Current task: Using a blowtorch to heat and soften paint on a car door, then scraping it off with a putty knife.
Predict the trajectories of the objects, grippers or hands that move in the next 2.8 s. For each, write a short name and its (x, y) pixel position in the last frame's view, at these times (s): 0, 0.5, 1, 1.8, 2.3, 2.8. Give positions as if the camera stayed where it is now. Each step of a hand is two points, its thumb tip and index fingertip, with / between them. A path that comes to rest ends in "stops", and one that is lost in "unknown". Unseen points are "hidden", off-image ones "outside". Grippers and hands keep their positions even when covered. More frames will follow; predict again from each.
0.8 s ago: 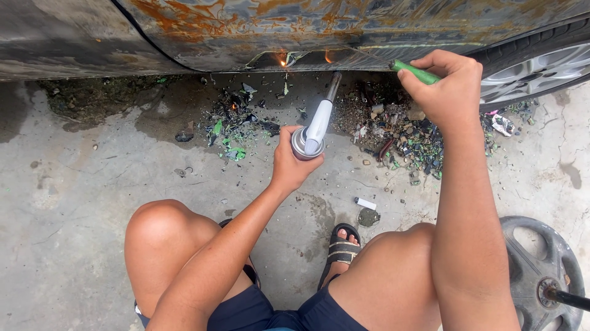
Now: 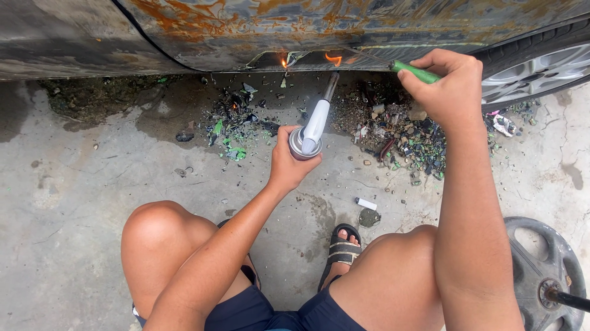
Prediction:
butane blowtorch with white head: (310, 131) (288, 132) (285, 136) (286, 136) (277, 136) (284, 135)
green-handled putty knife: (398, 66) (394, 66) (393, 69) (348, 79) (400, 77) (397, 72)
left hand: (320, 156)/(299, 130) (301, 157)/(280, 134) (297, 160)/(278, 137) (298, 162)/(280, 136) (287, 162)/(271, 138) (294, 162)/(277, 138)
right hand: (403, 72)/(412, 74) (401, 72)/(408, 75) (396, 73)/(407, 79) (358, 86)/(361, 79) (404, 84)/(410, 82) (403, 79)/(409, 79)

